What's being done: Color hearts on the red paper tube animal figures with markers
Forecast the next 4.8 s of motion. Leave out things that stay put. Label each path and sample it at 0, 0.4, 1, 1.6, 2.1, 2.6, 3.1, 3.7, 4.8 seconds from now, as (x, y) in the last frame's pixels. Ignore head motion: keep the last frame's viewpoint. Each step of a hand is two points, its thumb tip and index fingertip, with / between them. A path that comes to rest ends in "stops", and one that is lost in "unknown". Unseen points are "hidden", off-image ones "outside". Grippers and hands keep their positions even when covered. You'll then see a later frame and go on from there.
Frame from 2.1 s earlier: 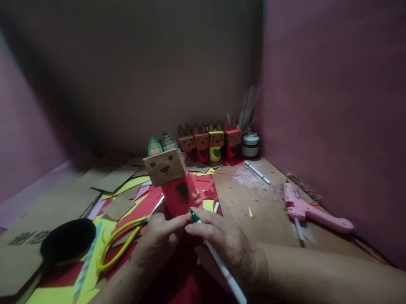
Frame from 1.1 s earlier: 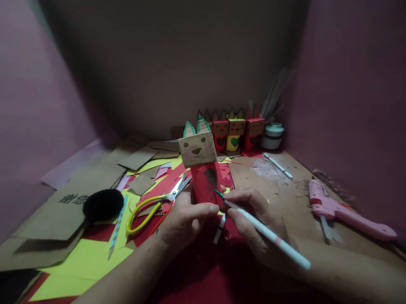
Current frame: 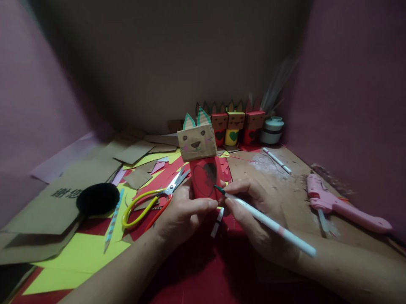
white marker with green tip: (265, 220) (265, 218) (265, 225) (262, 228) (262, 226) (266, 221) stops
left hand: (224, 202)/(223, 182) (225, 203)/(225, 184) (227, 204)/(225, 187) (229, 207)/(227, 189) (226, 205)/(225, 185) (225, 205)/(226, 185) (228, 204)/(226, 188) (229, 204)/(228, 190) (228, 203)/(228, 186)
right hand: (227, 202)/(227, 196) (228, 201)/(227, 197) (227, 206)/(226, 204) (227, 210)/(223, 210) (228, 208)/(223, 212) (224, 205)/(220, 213) (224, 201)/(226, 203) stops

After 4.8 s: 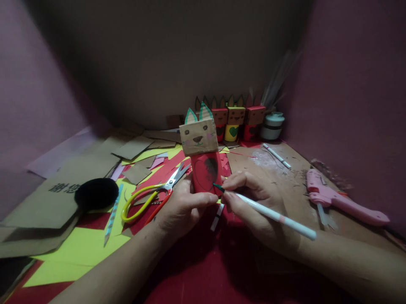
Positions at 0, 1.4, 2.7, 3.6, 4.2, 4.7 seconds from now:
white marker with green tip: (265, 211) (266, 215) (267, 182) (262, 185) stops
right hand: (224, 194)/(226, 196) (225, 198)/(225, 198) (223, 187)/(233, 185) (226, 185)/(233, 187) (227, 186)/(235, 189) (229, 183)/(236, 187)

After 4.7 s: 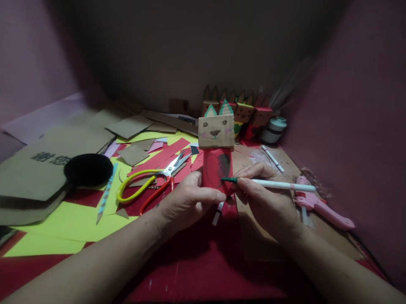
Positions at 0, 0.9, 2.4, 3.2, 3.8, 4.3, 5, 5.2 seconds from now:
white marker with green tip: (268, 183) (268, 180) (272, 188) (273, 185) (271, 198) (274, 191) (272, 195) (274, 186)
right hand: (237, 180)/(243, 183) (239, 176)/(244, 177) (238, 185)/(246, 186) (243, 177)/(247, 175) (236, 194)/(237, 192) (244, 189)/(245, 184) (239, 194)/(241, 192) (248, 183)/(248, 180)

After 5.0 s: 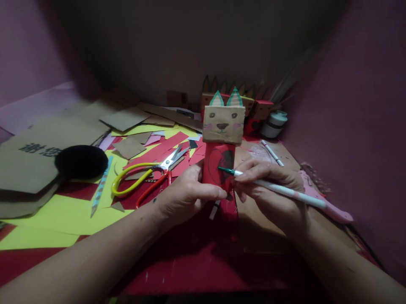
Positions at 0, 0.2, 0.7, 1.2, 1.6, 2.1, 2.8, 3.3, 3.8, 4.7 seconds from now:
white marker with green tip: (273, 187) (275, 177) (271, 174) (271, 180) (272, 179) (275, 176) (274, 176) (272, 184) (276, 190) (274, 195)
right hand: (238, 186)/(240, 183) (247, 175)/(247, 171) (244, 169)/(249, 166) (243, 175)/(246, 172) (246, 175)/(248, 172) (247, 170)/(252, 167) (246, 170)/(250, 167) (241, 177)/(246, 172) (243, 182)/(245, 177) (241, 183)/(240, 180)

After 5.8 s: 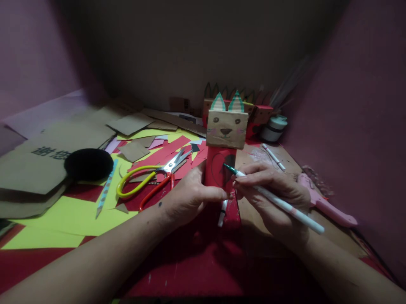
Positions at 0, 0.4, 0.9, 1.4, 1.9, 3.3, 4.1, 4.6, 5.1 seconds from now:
white marker with green tip: (274, 198) (276, 196) (270, 200) (274, 198) (274, 198) (271, 204) (273, 206) (277, 203) (275, 207)
right hand: (240, 188)/(239, 185) (241, 187)/(241, 184) (239, 189)/(235, 188) (239, 186)/(235, 188) (241, 185)/(237, 185) (241, 193)/(232, 189) (243, 194)/(232, 192) (244, 191)/(237, 188) (243, 194)/(233, 192)

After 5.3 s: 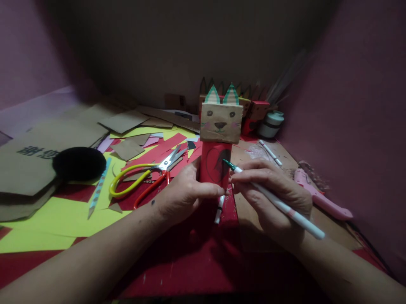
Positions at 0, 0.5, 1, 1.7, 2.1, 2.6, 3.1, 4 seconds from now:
white marker with green tip: (273, 198) (269, 204) (274, 199) (276, 198) (291, 199) (280, 200) (279, 201) (275, 206)
left hand: (233, 192)/(229, 165) (233, 194)/(230, 167) (233, 193)/(231, 166) (235, 191)/(231, 164) (236, 190)/(238, 174) (236, 193)/(236, 173) (235, 192)/(233, 174) (234, 193)/(232, 176)
right hand: (241, 186)/(231, 184) (238, 190)/(227, 190) (240, 186)/(231, 184) (241, 185)/(233, 184) (245, 179)/(244, 173) (236, 182)/(242, 181) (236, 183)/(241, 185) (235, 188)/(237, 191)

